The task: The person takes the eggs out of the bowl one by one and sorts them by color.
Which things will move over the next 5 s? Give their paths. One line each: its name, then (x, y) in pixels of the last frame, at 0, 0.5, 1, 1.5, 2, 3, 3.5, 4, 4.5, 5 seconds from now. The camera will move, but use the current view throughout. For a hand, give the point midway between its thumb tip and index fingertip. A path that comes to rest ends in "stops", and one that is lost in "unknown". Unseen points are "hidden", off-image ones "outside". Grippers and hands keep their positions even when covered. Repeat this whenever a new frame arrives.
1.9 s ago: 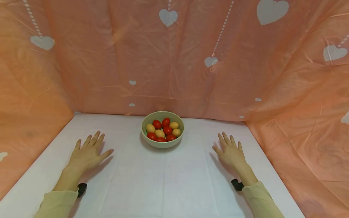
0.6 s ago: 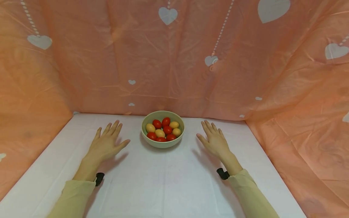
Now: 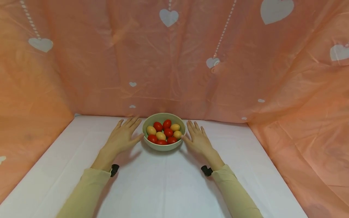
yellow egg: (152, 130) (152, 130) (153, 130) (152, 131) (152, 130) (142, 127) (135, 139) (134, 158) (133, 161) (132, 161)
left hand: (140, 127) (149, 126) (153, 130) (152, 131) (152, 131) (140, 128) (132, 140) (131, 157) (132, 163) (132, 160)

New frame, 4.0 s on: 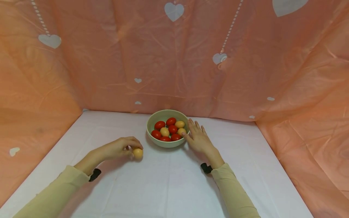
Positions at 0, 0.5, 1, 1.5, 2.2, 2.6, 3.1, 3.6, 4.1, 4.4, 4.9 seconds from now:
left hand: (135, 153) (137, 159) (137, 157) (137, 155) (137, 155) (136, 155) (137, 155) (145, 136) (160, 127) (164, 127) (164, 132)

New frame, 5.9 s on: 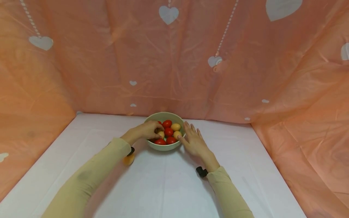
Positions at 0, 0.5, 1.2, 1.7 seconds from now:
yellow egg: (161, 134) (161, 134) (160, 132) (153, 135)
left hand: (161, 135) (160, 134) (160, 131) (153, 134)

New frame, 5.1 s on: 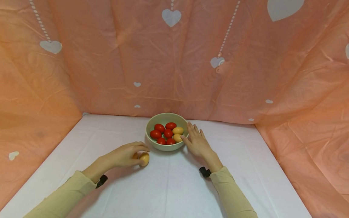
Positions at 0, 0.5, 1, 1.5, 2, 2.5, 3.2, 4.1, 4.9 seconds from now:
yellow egg: (178, 131) (178, 131) (178, 131) (178, 131) (179, 130) (179, 130) (178, 131) (176, 128) (167, 135)
left hand: (145, 158) (150, 149) (165, 137) (174, 130) (176, 131) (178, 131) (177, 131) (174, 128) (166, 136)

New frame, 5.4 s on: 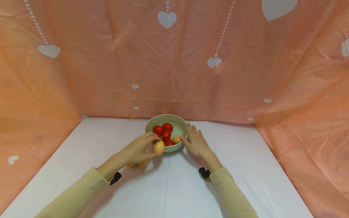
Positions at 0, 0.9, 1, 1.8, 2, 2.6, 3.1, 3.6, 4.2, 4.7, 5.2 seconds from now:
yellow egg: (159, 147) (154, 161) stops
left hand: (158, 149) (154, 163) (153, 163) (153, 165) (153, 164) (154, 162) (159, 147) (170, 137) (174, 138) stops

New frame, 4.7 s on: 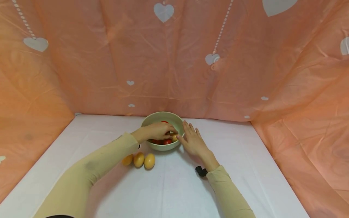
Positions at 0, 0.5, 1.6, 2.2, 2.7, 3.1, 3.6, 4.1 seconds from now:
yellow egg: (174, 137) (173, 138) (170, 134) (167, 140) (165, 149) (164, 157) (163, 161) (162, 162)
left hand: (173, 136) (172, 137) (168, 134) (168, 142) (165, 150) (165, 159) (163, 163) (162, 165)

